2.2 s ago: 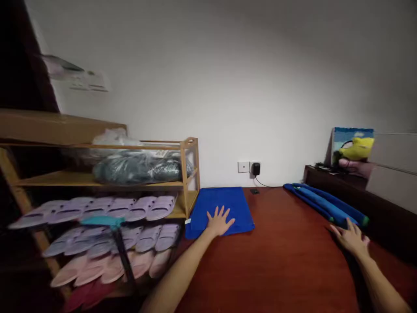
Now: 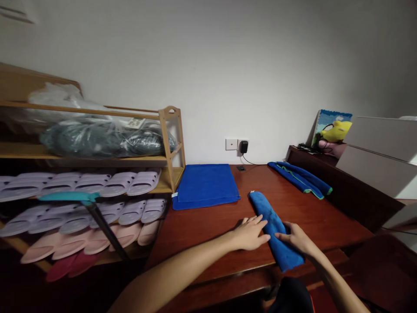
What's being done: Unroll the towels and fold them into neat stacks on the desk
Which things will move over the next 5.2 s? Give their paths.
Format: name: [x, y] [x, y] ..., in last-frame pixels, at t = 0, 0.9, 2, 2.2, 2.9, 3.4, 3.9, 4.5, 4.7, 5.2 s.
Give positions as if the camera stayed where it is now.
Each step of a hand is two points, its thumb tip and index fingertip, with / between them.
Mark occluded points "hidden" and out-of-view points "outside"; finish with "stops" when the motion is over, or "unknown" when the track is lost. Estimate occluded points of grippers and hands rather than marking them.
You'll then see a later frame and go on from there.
light blue towel with stains: [274, 228] [250, 230] [233, 237] [239, 241] [247, 239] [250, 240] [258, 238] [264, 240] [262, 239] [259, 240]
left hand: [270, 238]/[268, 222] [242, 209]/[241, 202] [226, 234]/[226, 217] [227, 235]/[225, 218] [233, 251]/[232, 224] stops
right hand: [276, 232]/[277, 224] [245, 258]/[239, 239] [232, 249]/[230, 226] [253, 244]/[245, 221] [267, 242]/[260, 224] [261, 235]/[256, 221] [282, 221]/[277, 206] [291, 222]/[286, 211] [286, 214]/[284, 202] [267, 207]/[269, 198]

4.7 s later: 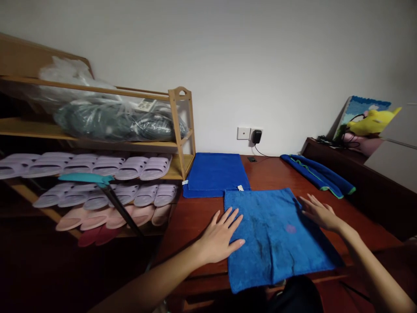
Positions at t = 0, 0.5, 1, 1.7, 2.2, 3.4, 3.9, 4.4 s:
light blue towel with stains: [274, 235] [270, 235] [261, 241] [254, 237] [231, 218] [226, 219] [231, 217] [232, 218]
left hand: [245, 243]/[245, 217] [243, 248]/[244, 221] [217, 202]/[216, 197] [211, 196]/[209, 198] [193, 178]/[194, 179] [179, 240]/[178, 233] [175, 250]/[167, 261] [173, 252]/[170, 263]
right hand: [301, 211]/[299, 198] [280, 202]/[282, 193] [285, 200]/[287, 201] [280, 192]/[281, 194] [259, 179]/[261, 181] [253, 222]/[250, 208] [174, 212]/[183, 211] [188, 202]/[190, 202]

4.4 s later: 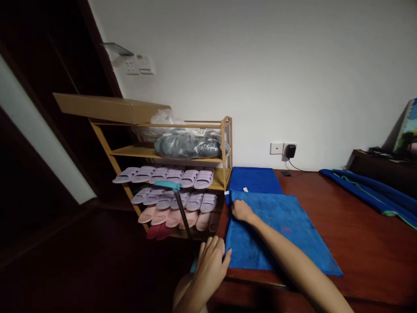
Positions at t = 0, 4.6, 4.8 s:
light blue towel with stains: [274, 228] [292, 243] [292, 243]
left hand: [227, 248]/[225, 257] [233, 209]/[233, 197] [235, 209]/[236, 196]
right hand: [233, 208]/[233, 208] [375, 209]/[373, 203] [361, 209]/[362, 204]

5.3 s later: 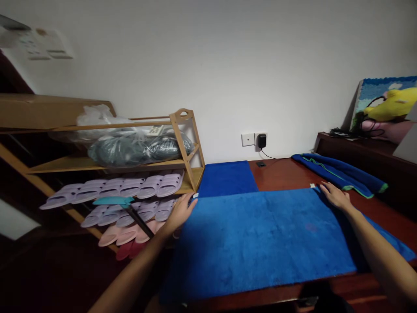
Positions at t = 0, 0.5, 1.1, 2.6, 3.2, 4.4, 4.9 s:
light blue towel with stains: [264, 237] [263, 233] [263, 234] [269, 231] [273, 233] [298, 220] [284, 195]
left hand: [197, 201]/[197, 195] [195, 196]/[192, 200] [203, 212]/[199, 200] [270, 195]/[267, 192] [270, 186]/[266, 188] [242, 154]/[239, 155] [217, 133]/[213, 141]
right hand: [320, 187]/[321, 184] [324, 185]/[324, 185] [309, 188]/[314, 184] [294, 296]/[298, 271] [300, 300]/[300, 286] [385, 194]/[400, 179] [379, 150]/[392, 129]

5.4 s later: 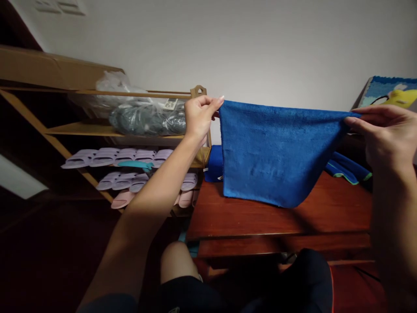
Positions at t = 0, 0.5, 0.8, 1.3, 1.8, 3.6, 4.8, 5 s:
light blue towel with stains: [275, 152] [264, 153] [264, 150] [264, 153] [266, 155] [263, 202] [250, 209] [250, 209]
left hand: [224, 97]/[217, 106] [216, 99]/[210, 108] [213, 100]/[210, 107] [217, 107]/[212, 106] [209, 106]/[198, 100] unknown
right hand: [345, 121]/[357, 109] [325, 118]/[335, 116] [325, 117]/[334, 114] [325, 117]/[336, 114] [342, 117]/[355, 111] [339, 155]/[340, 143] [268, 170]/[270, 172] [269, 168]/[272, 171]

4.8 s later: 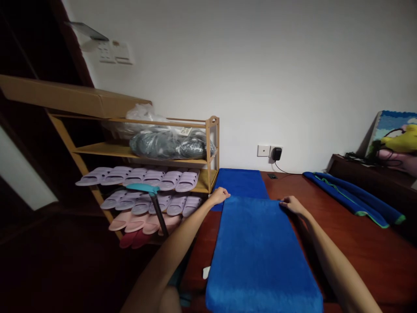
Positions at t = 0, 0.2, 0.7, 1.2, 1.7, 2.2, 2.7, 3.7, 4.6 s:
light blue towel with stains: [259, 250] [259, 250] [261, 242] [260, 247] [258, 241] [259, 243] [259, 243] [259, 244] [260, 248]
left hand: [231, 197]/[229, 197] [230, 193]/[229, 193] [239, 196]/[239, 188] [247, 221]/[245, 204] [231, 299]/[241, 268] [220, 292]/[232, 276] [215, 287]/[222, 280] [208, 287]/[217, 290] [243, 250]/[243, 227]
right hand: [280, 202]/[282, 204] [281, 199]/[284, 203] [269, 197]/[270, 192] [264, 221]/[263, 205] [290, 300]/[282, 262] [289, 301]/[281, 262] [322, 308]/[309, 287] outside/[320, 311] [275, 232]/[272, 211]

